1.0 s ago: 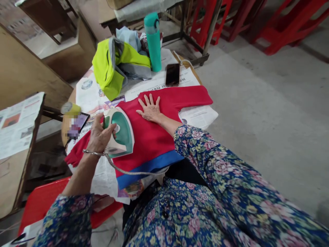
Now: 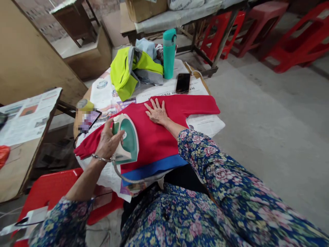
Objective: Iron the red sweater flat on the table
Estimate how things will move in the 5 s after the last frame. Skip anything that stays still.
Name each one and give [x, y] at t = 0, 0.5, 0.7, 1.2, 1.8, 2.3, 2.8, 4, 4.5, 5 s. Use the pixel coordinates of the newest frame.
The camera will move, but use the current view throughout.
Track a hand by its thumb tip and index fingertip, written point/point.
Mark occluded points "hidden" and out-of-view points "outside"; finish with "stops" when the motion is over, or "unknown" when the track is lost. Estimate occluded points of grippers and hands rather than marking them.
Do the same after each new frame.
green and white iron: [126, 138] [135, 122] [126, 126] [137, 139] [151, 113] [145, 114] [125, 126] hidden [117, 151] [120, 144]
left hand: [124, 130]/[117, 119] [133, 116]/[129, 105] [125, 119]/[119, 108] [137, 135]/[130, 120] [152, 110]/[152, 96] [147, 107]/[144, 94] [123, 119]/[117, 108] unknown
right hand: [146, 112]/[143, 104] [146, 112]/[144, 104] [146, 112]/[143, 104] [149, 114]/[151, 103] [157, 130]/[159, 117] [157, 130]/[157, 118] [158, 129]/[158, 119] [138, 123]/[138, 114] stops

